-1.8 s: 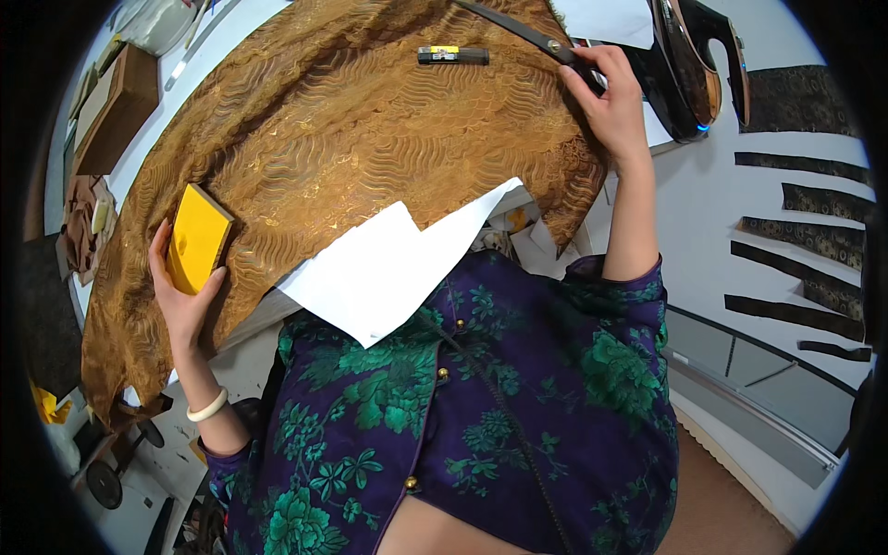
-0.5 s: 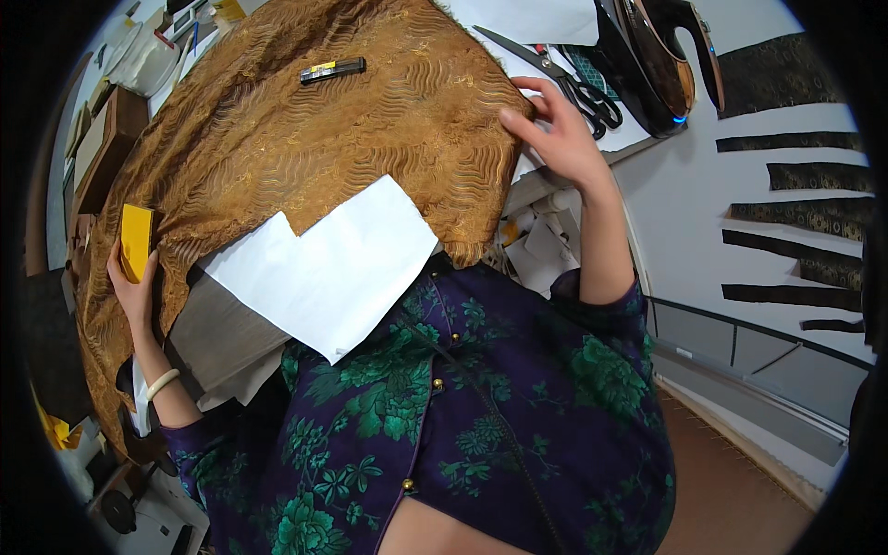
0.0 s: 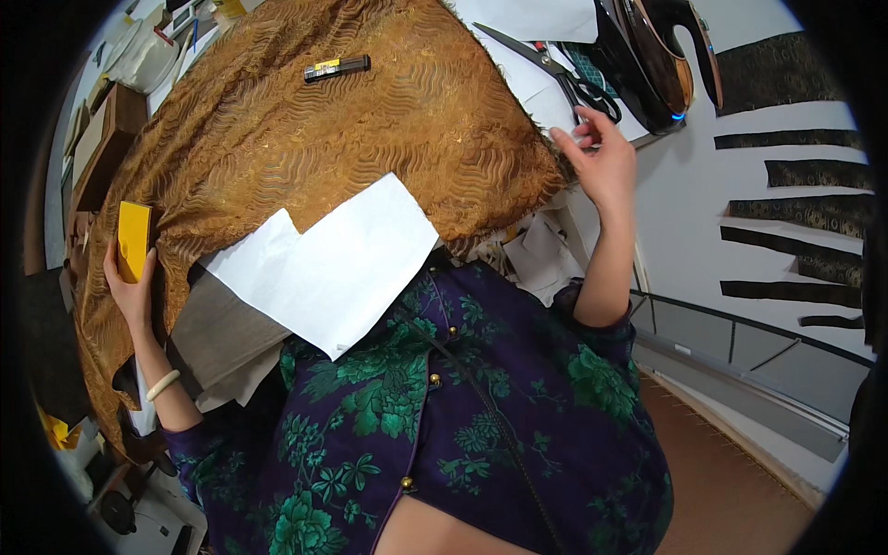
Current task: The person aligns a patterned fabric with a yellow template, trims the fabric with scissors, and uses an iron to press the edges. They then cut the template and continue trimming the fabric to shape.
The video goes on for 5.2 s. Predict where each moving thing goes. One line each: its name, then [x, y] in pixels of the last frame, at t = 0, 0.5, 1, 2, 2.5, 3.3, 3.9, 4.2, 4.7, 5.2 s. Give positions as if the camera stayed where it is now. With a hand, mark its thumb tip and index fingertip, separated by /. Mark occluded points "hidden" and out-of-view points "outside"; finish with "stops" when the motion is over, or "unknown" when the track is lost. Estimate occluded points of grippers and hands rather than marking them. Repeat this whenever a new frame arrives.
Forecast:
yellow template board with knob: [133, 240] [320, 256] [378, 222] [387, 226] [323, 182] [268, 184] [240, 205] [225, 214] [229, 223] [232, 228]
golden-brown patterned fabric: [319, 139] [215, 191] [215, 191] [215, 191] [215, 191] [215, 191] [200, 175] [194, 182] [198, 180] [207, 163]
left hand: [146, 251]/[113, 238] [322, 300]/[278, 221] [149, 226]/[125, 213] [123, 314]/[113, 306] [141, 431]/[141, 425] [136, 408]/[126, 418] [166, 420]/[166, 402] [174, 431]/[173, 432] [177, 441]/[176, 433] [159, 440]/[158, 438]
right hand: [555, 131]/[578, 116] [334, 269]/[332, 228] [418, 224]/[411, 196] [425, 228]/[419, 193] [352, 166]/[351, 147] [281, 162]/[280, 138] [240, 182]/[243, 163] [223, 194]/[226, 174] [226, 202]/[229, 182] [229, 210]/[234, 185]

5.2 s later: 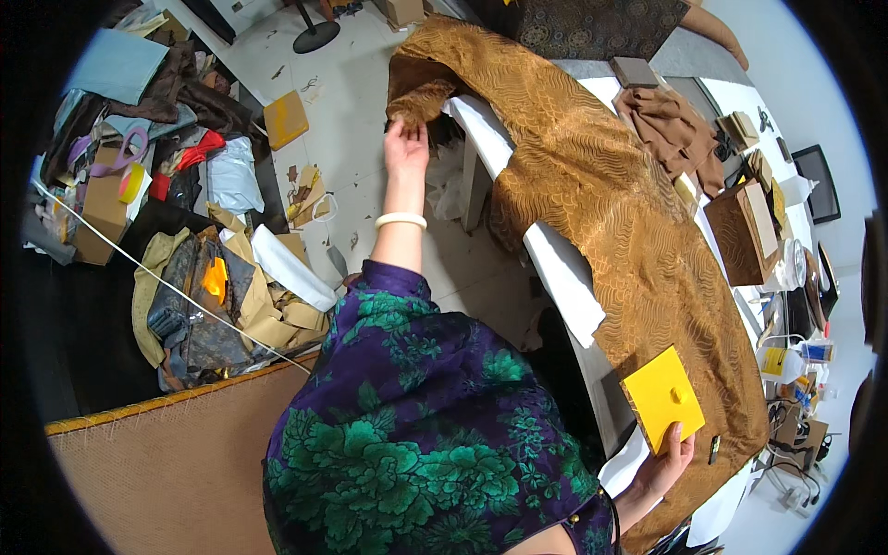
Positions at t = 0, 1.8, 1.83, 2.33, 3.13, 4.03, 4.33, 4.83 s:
yellow template board with knob: [663, 400] [661, 398] [661, 402] [667, 429] [655, 508] [681, 505] [673, 538] [670, 539]
golden-brown patterned fabric: [631, 229] [629, 233] [632, 238] [711, 486] stops
left hand: [398, 117]/[398, 114] [404, 142]/[353, 122] [406, 142]/[356, 124] [603, 272]/[615, 246] [680, 493]/[699, 469] [686, 500]/[691, 494] [668, 539]/[676, 531] [667, 539]/[673, 533]
right hand: [682, 425]/[683, 409] [679, 424]/[681, 407] [678, 425]/[681, 409] [675, 455]/[684, 437] [646, 525]/[659, 514] [630, 542]/[634, 542] [624, 533]/[629, 535] [622, 533]/[629, 535]

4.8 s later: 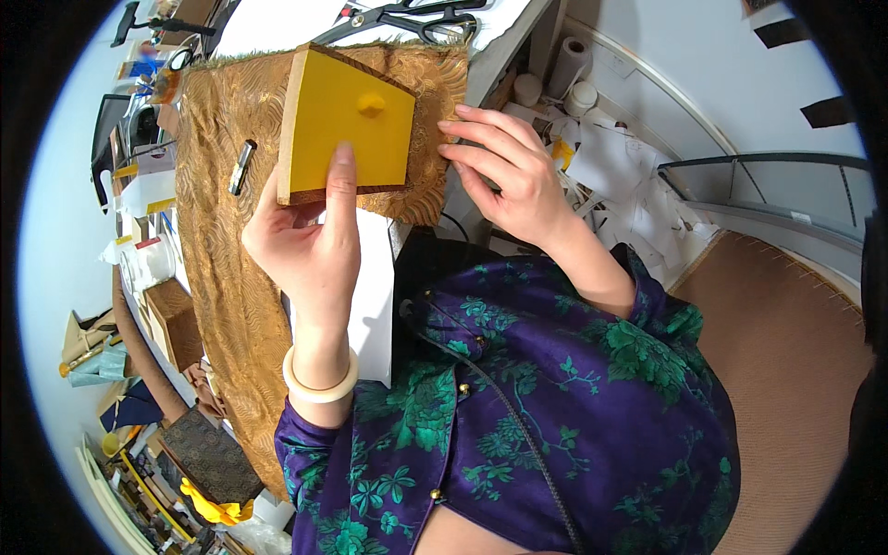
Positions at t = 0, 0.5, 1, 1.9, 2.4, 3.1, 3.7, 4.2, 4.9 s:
yellow template board with knob: [347, 125] [357, 128] [371, 129] [414, 113] [453, 9] [286, 37] [245, 119] [254, 98] [244, 66]
golden-brown patterned fabric: [229, 222] [229, 222] [229, 222] [229, 222] [245, 251] [222, 336] [246, 308] [270, 332] [274, 305]
left hand: [343, 155]/[332, 140] [350, 160]/[335, 144] [366, 162]/[350, 146] [337, 209]/[301, 176] [272, 271]/[265, 261] [222, 273]/[192, 253] [222, 364]/[211, 367] [233, 401]/[242, 414] [242, 397]/[232, 398]
right hand: [463, 166]/[453, 154] [466, 166]/[452, 153] [471, 163]/[453, 151] [433, 89]/[400, 65] [485, 2]/outside [312, 18]/[306, 8] [238, 97]/[241, 95] [241, 74]/[245, 78] [240, 33]/[244, 35]

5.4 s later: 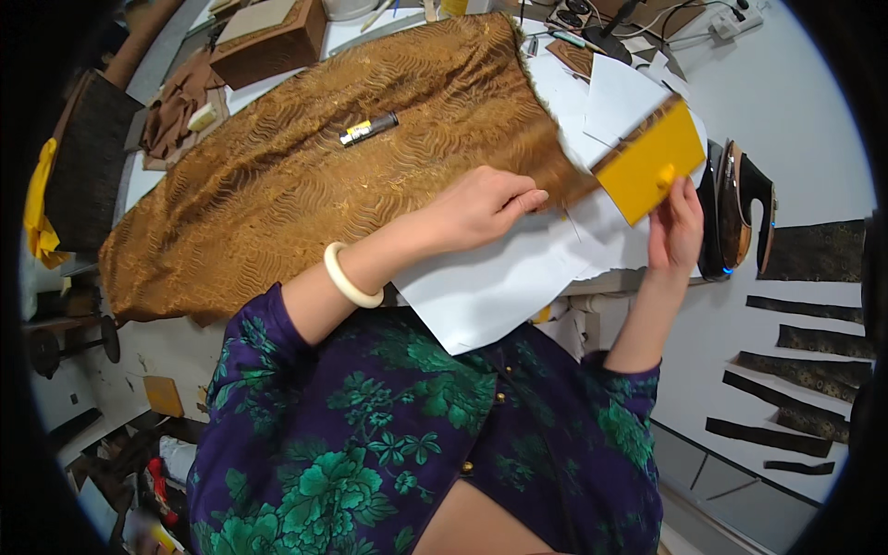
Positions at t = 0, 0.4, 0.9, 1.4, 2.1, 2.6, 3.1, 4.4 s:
yellow template board with knob: [649, 160] [651, 179] [624, 170] [514, 168] [618, 183] [603, 173] [540, 205] [546, 240]
golden-brown patterned fabric: [354, 173] [391, 169] [391, 169] [357, 168] [435, 168] [382, 139] [480, 169] [480, 169]
small black and yellow blade case: [369, 129] [377, 119] [354, 25] hidden hidden hidden hidden hidden
left hand: [520, 195]/[519, 190] [373, 118]/[374, 107] [365, 32]/[359, 14] [512, 192]/[511, 173] [514, 211]/[516, 150] [436, 155]/[452, 115] [515, 237]/[515, 217] [506, 276]/[509, 255]
right hand: [679, 176]/[670, 161] [678, 203]/[677, 183] [651, 190]/[650, 169] [586, 236]/[614, 191] [616, 196]/[631, 168] [592, 197]/[604, 169] [543, 227]/[546, 190] [566, 239]/[566, 222]

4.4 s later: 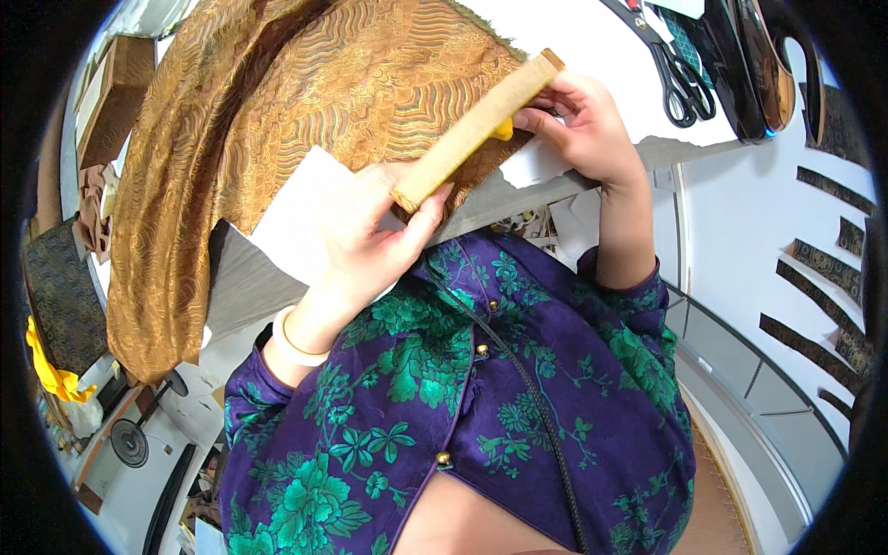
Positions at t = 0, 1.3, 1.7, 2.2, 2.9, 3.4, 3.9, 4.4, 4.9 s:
yellow template board with knob: [477, 132] [478, 141] [452, 131] [439, 117] [442, 132] [432, 127] [433, 132] [465, 181] [525, 223]
large black tailor's scissors: [652, 42] [652, 42] [652, 42] [652, 42] [652, 42] [652, 42] [652, 42] [646, 37] [684, 49]
left hand: [436, 200]/[427, 174] [434, 201]/[411, 187] [427, 195]/[412, 188] [416, 191]/[406, 186] [430, 199]/[414, 182] [419, 198]/[406, 174] [427, 196]/[419, 178] [433, 214]/[426, 178] [428, 241]/[436, 187]
right hand: [510, 119]/[501, 96] [532, 118]/[519, 96] [519, 112]/[510, 94] [512, 112]/[505, 93] [514, 113]/[506, 95] [507, 112]/[499, 94] [513, 112]/[500, 89] [673, 101]/[684, 79] [726, 128]/[724, 86]

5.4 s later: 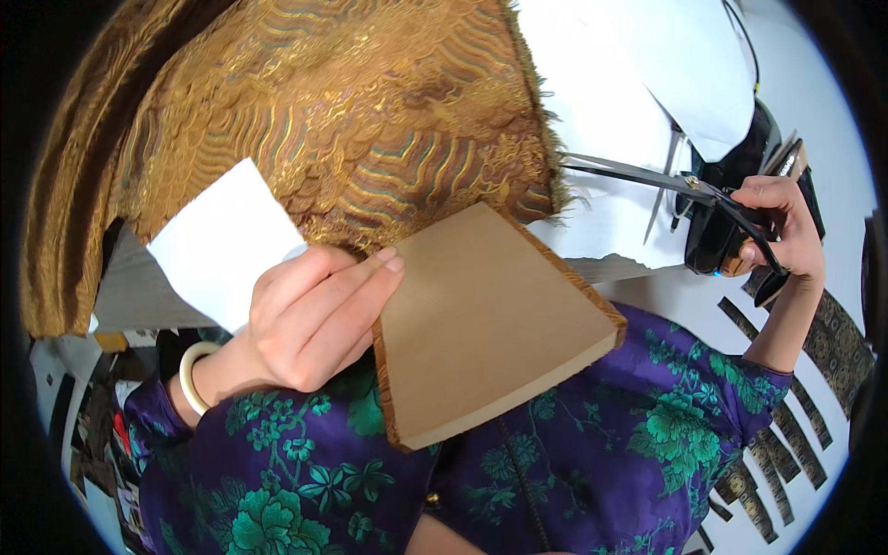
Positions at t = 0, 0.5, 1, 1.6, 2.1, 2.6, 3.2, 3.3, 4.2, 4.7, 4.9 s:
yellow template board with knob: [493, 323] [493, 328] [485, 332] [486, 331] [491, 331] [489, 340] [490, 356] [490, 356] [504, 366] [509, 370] [512, 366]
large black tailor's scissors: [698, 190] [680, 184] [671, 175] [661, 170] [660, 166] [645, 167] [636, 169] [636, 169] [624, 177] [606, 183] [585, 189]
left hand: [365, 298]/[387, 261] [364, 294]/[383, 260] [364, 299]/[374, 279] [366, 310]/[376, 287] [372, 309]/[383, 286] [367, 318]/[377, 297] [367, 327]/[372, 312] [367, 327]/[372, 313] [373, 340]/[381, 316] [374, 355]/[382, 319] [377, 349]/[387, 312]
right hand: [736, 254]/[731, 205] [728, 246]/[715, 194] [727, 234]/[708, 187] [719, 223]/[697, 175] [713, 219]/[695, 170] [707, 223]/[682, 169] [703, 224]/[677, 168] [702, 223]/[676, 168] [698, 238]/[670, 180] [687, 248]/[654, 178] [670, 249]/[642, 178]

